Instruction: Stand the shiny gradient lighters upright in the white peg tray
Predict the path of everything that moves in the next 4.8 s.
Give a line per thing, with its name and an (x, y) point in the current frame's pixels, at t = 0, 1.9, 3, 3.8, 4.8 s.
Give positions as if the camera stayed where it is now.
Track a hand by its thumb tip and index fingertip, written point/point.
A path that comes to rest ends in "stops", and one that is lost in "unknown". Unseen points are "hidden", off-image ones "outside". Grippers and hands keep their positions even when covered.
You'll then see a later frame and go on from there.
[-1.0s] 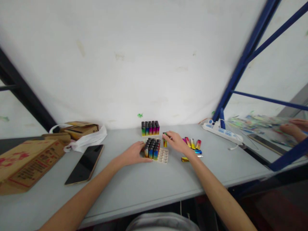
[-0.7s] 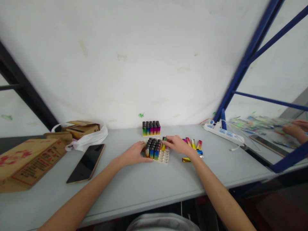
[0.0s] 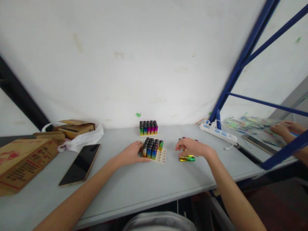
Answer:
green-gold gradient lighter: (187, 158) hidden (170, 138) (164, 144) (160, 148)

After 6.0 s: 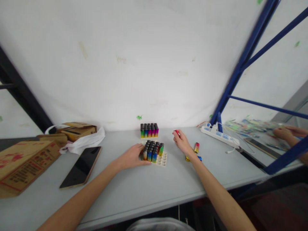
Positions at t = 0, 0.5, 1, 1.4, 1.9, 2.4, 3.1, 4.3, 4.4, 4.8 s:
red-gold gradient lighter: (179, 140) (173, 139) (173, 139) (170, 142) (161, 150) stops
silver-gold gradient lighter: (191, 148) (191, 148) (191, 148) (191, 148) (191, 148) (191, 148) (191, 148) (173, 140) stops

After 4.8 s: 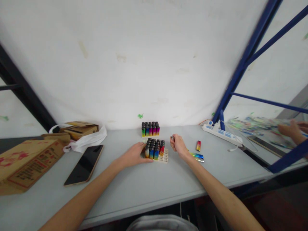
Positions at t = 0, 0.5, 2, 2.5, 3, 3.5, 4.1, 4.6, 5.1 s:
silver-gold gradient lighter: (173, 139) (171, 139) (161, 153) (161, 153) (161, 153) (161, 153) (161, 153) (161, 153) hidden
red-gold gradient lighter: (198, 146) (198, 146) (198, 146) (194, 142) (176, 133) (172, 140) (172, 140) (167, 153) (162, 153)
right hand: (171, 134)/(174, 142) (170, 131)/(166, 135) (172, 136)/(177, 143) (192, 142)/(193, 136) (171, 130)/(172, 135) (167, 138)/(170, 145) (166, 137)/(169, 144) (163, 144)/(163, 148) (160, 155)/(161, 149)

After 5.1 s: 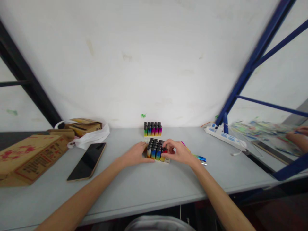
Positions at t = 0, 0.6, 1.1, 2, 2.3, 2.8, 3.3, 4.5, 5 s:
blue-gold gradient lighter: (201, 158) (201, 158) (193, 155) (184, 142) (180, 143) (182, 146) (184, 147) hidden (175, 137)
silver-gold gradient lighter: (203, 163) (203, 163) (193, 159) (178, 141) (175, 144) (177, 147) (177, 147) hidden hidden
magenta-gold gradient lighter: (183, 144) (183, 144) (183, 144) (177, 144) (174, 147) (177, 152) stops
left hand: (154, 162)/(152, 150) (155, 162)/(152, 149) (155, 161)/(150, 150) (154, 161)/(150, 151) (155, 161)/(150, 150) (154, 161)/(149, 151) (152, 161)/(146, 151) stops
right hand: (161, 156)/(163, 150) (161, 156)/(161, 144) (190, 161)/(188, 148) (177, 145)/(178, 139) (175, 146)/(174, 140) (180, 142)/(182, 143) (182, 146)/(182, 147) unknown

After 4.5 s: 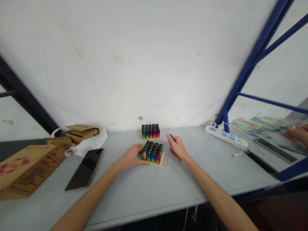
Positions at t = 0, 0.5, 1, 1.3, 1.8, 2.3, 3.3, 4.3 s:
blue-gold gradient lighter: hidden (174, 140) (171, 140) (166, 145) (165, 149) stops

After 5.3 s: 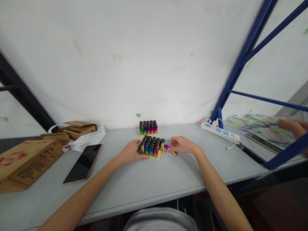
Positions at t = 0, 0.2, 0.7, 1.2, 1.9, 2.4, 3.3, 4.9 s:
magenta-gold gradient lighter: (171, 150) (168, 146) (174, 134) (173, 134) (174, 134) (163, 147) (161, 148) (165, 144)
right hand: (168, 149)/(172, 147) (170, 150)/(173, 148) (170, 138)/(171, 135) (168, 132)/(172, 140) (168, 133)/(171, 138) (162, 146)/(162, 145) (161, 149)/(158, 134) unknown

